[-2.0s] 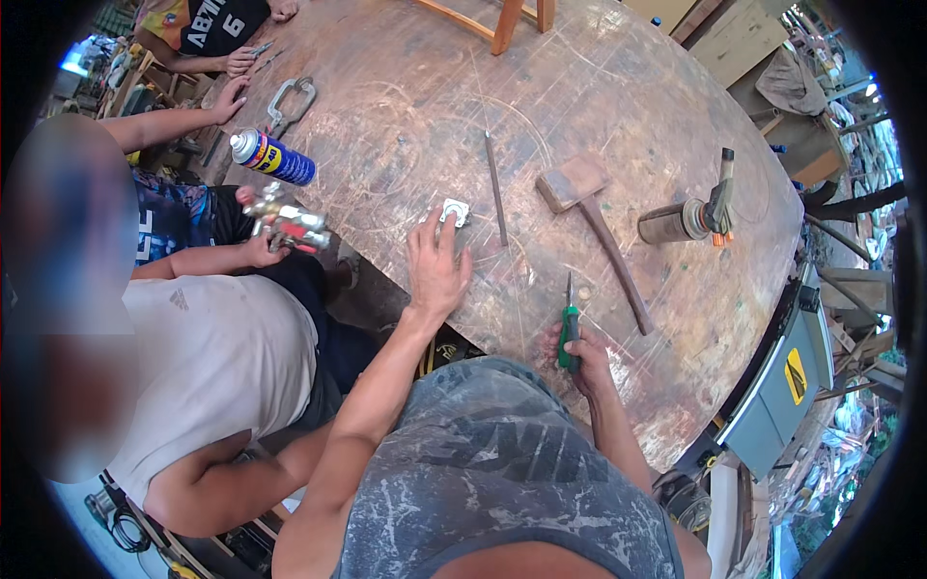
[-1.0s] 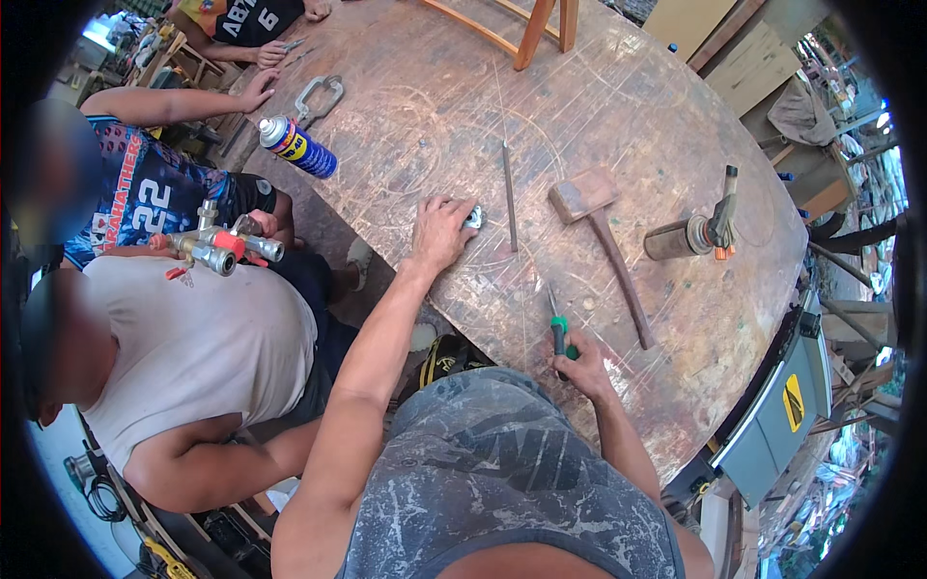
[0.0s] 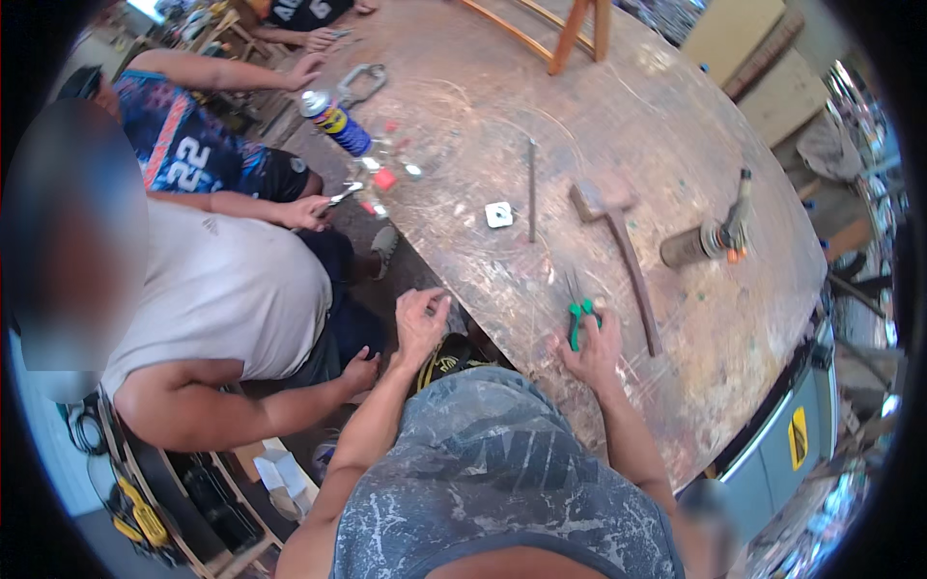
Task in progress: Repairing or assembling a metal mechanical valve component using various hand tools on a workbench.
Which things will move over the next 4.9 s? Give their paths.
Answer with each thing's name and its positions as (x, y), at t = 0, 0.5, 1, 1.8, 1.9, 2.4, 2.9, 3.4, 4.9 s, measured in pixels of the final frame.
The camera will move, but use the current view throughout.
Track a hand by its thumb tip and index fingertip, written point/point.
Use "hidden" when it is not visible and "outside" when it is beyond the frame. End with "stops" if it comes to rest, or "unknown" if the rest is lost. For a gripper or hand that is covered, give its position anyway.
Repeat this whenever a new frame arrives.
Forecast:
green-handled needle-nose pliers: (581, 311) (592, 311) (597, 313) (592, 311) (592, 311) (592, 312) (592, 312) (595, 311) (607, 311)
left hand: (448, 303)/(442, 290) (460, 324)/(442, 303) (393, 367)/(374, 337) (403, 360)/(388, 335) (402, 362)/(386, 336) (406, 365)/(391, 339) (410, 364)/(395, 342) (415, 368)/(400, 353) (437, 320)/(428, 308)
right hand: (563, 342)/(581, 319) (570, 334)/(589, 314) (573, 338)/(595, 315) (569, 338)/(591, 319) (571, 339)/(592, 317) (572, 340)/(593, 316) (570, 340)/(590, 317) (572, 337)/(592, 314) (578, 341)/(604, 311)

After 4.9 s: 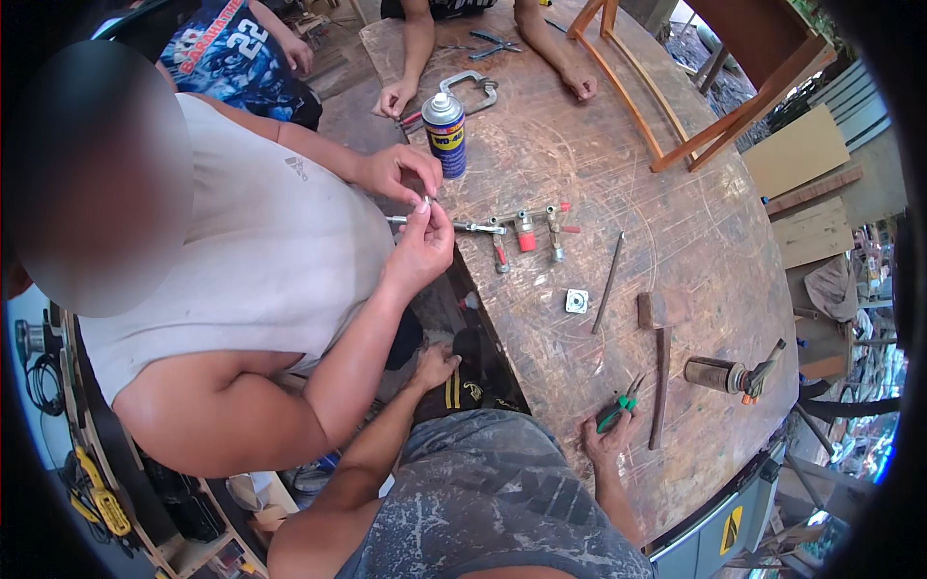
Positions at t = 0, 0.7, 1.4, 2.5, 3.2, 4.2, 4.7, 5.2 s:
small square metal valve plate: (577, 301) (577, 301) (577, 301) (577, 301) (577, 301) (575, 295) (590, 326) (609, 372)
green-handled needle-nose pliers: (626, 402) (619, 404) (618, 402) (613, 396) (614, 317) (593, 295) (608, 363) (622, 403)
left hand: (459, 360)/(450, 343) (459, 363)/(450, 350) (441, 378)/(432, 377) (432, 378)/(420, 369) (437, 386)/(426, 375) (433, 373)/(426, 360) (473, 374)/(462, 350) (602, 404)/(587, 333)
right hand: (593, 420)/(624, 402) (588, 425)/(616, 404) (588, 423)/(617, 402) (581, 420)/(612, 398) (623, 347)/(620, 322) (619, 329)/(610, 305) (602, 409)/(609, 369) (603, 436)/(618, 406)

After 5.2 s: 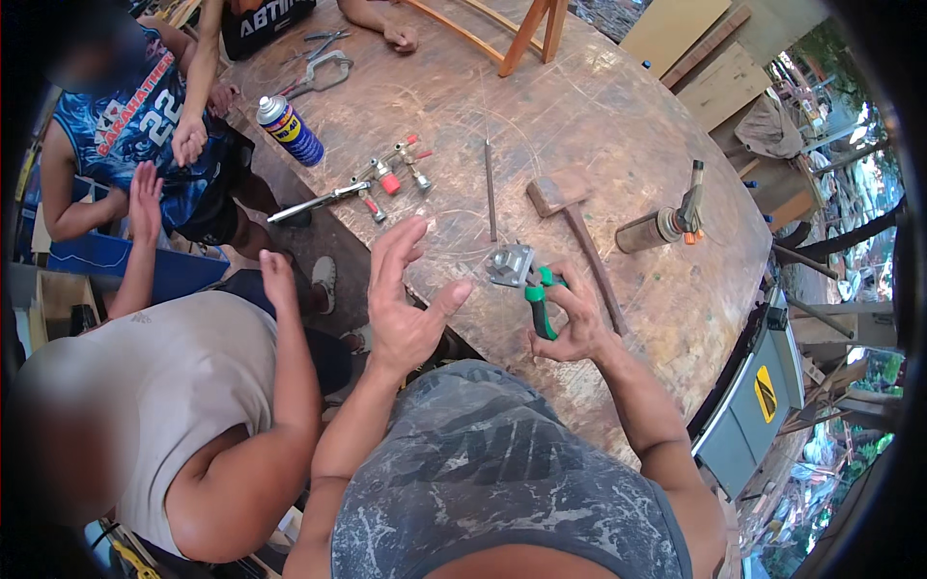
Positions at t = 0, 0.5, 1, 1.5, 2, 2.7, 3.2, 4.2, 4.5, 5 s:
small square metal valve plate: (508, 265) (518, 281) (523, 259) (490, 237) (524, 219) (456, 205) (443, 191) (431, 181) (425, 179) (416, 185)
green-handled needle-nose pliers: (539, 291) (547, 302) (550, 287) (516, 260) (536, 250) (498, 201) (464, 171) (443, 160) (432, 163) (415, 165)
metal valve manifold with red caps: (385, 174) (385, 174) (385, 174) (385, 174) (391, 165) (420, 198) (420, 189) (423, 183) (433, 189) (413, 175)
silver locking pliers: (317, 203) (317, 203) (317, 203) (324, 202) (369, 236) (405, 277) (414, 258) (410, 249) (419, 254) (379, 255)
left hand: (478, 285)/(428, 222) (433, 307)/(388, 231) (393, 284)/(369, 245) (319, 225)/(311, 196) (376, 259)/(369, 257) (416, 297)/(407, 291) (417, 288)/(406, 282) (416, 279)/(402, 261) (422, 286)/(406, 265) (413, 239)/(391, 204)
right hand: (538, 335)/(533, 295) (539, 345)/(538, 304) (542, 338)/(539, 294) (529, 315)/(525, 269) (548, 318)/(536, 278) (534, 241)/(511, 209) (501, 186)/(480, 179) (474, 162)/(462, 162) (462, 166)/(455, 161) (441, 173)/(450, 167)

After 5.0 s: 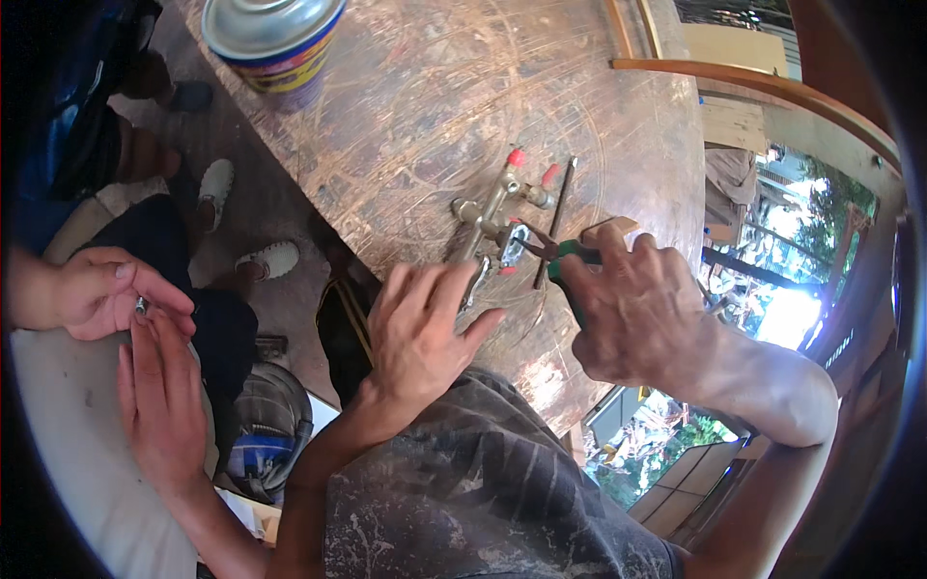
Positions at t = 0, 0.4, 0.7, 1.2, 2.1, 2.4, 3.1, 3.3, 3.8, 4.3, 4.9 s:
small square metal valve plate: (513, 243) (510, 247) (497, 243) (486, 234) (504, 240) (491, 235) (500, 239) stops
green-handled needle-nose pliers: (561, 259) (557, 273) (565, 325) (560, 340) stops
silver locking pliers: (472, 285) (472, 285) (472, 285) (472, 285) (472, 285) (444, 308) (452, 305) (431, 307) (429, 300) stops
thin dark metal rod: (556, 221) (556, 221) (556, 221) (556, 221) (556, 221) (556, 221) (556, 221) (556, 221) (556, 221) (573, 249) (630, 315)
left hand: (484, 317)/(466, 262) (491, 260)/(482, 246) (479, 243)/(465, 237) (465, 237)/(450, 232) (453, 256)/(453, 194) (431, 309)/(394, 254) (435, 314)/(394, 263) (427, 335)/(387, 292) (425, 326)/(400, 296) (431, 326)/(405, 296) (434, 325)/(409, 294)
right hand: (598, 303)/(590, 270) (581, 342)/(583, 295) (555, 374)/(570, 334) (477, 267)/(516, 230) (483, 261)/(553, 191) (478, 251)/(521, 179) (515, 285)/(561, 231) (520, 345)/(548, 323) (540, 275)/(557, 257) (581, 273)/(571, 240) (630, 327)/(620, 297)

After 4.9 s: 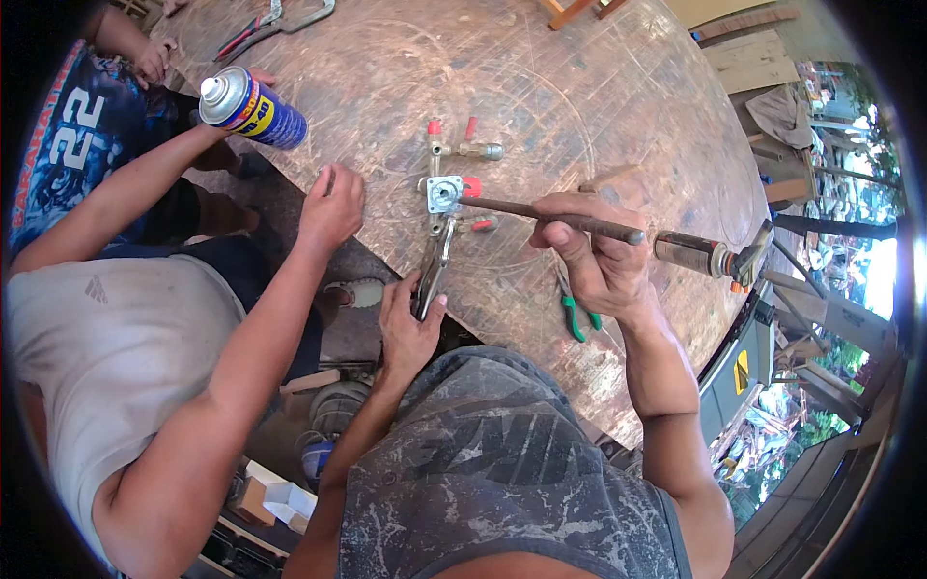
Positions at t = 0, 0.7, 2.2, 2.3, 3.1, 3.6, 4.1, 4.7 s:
green-handled needle-nose pliers: (574, 304) (574, 304) (583, 279) (559, 265) (499, 200) (490, 201) (474, 205) (488, 204)
silver locking pliers: (433, 271) (429, 294) (435, 273) stops
thin dark metal rod: (547, 216) (498, 215) (500, 258) stops
left hand: (442, 298)/(417, 273) (442, 242)/(400, 200) (445, 301)/(420, 274) (446, 301)/(421, 273) stops
right hand: (545, 226)/(535, 202) (493, 227)/(490, 203) (586, 331)/(585, 307) (579, 323)/(572, 281) (546, 233)/(536, 205) (532, 234)/(538, 214) (495, 239)/(519, 218) (517, 283)/(526, 217)

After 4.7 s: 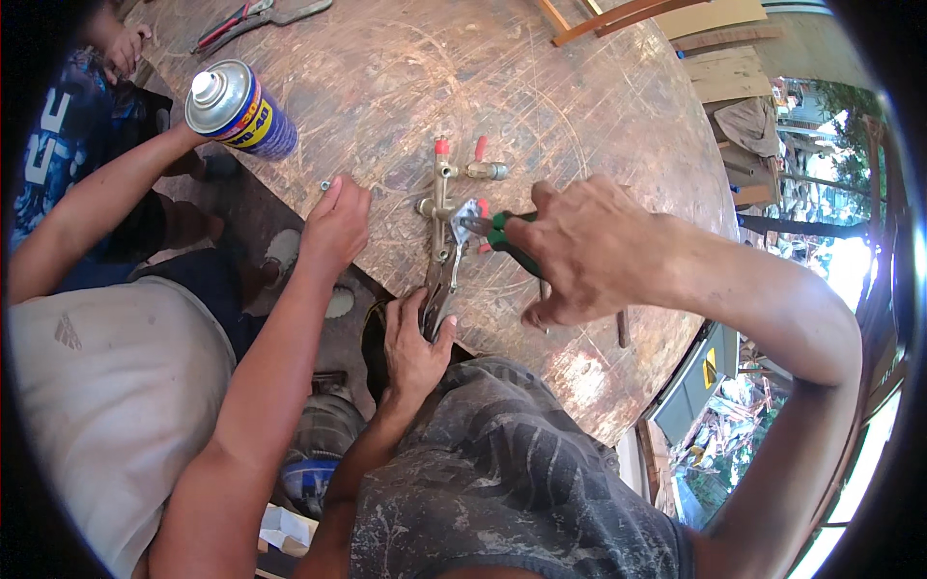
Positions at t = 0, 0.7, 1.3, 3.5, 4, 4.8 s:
small square metal valve plate: (465, 221) (470, 229) (452, 216) (428, 210) (419, 213) (397, 241)
green-handled needle-nose pliers: (501, 230) (510, 242) (492, 229) (527, 319) stops
silver locking pliers: (440, 292) (435, 321) stops
left hand: (452, 321)/(423, 290) (467, 255)/(458, 199) (457, 240)/(456, 179) (428, 251)/(415, 211) (414, 252)/(400, 217) (410, 274)/(383, 235)
right hand: (544, 317)/(546, 249) (544, 320)/(540, 256) (515, 317)/(526, 255) (449, 239)/(447, 183) (447, 246)/(441, 198) (505, 251)/(511, 184)

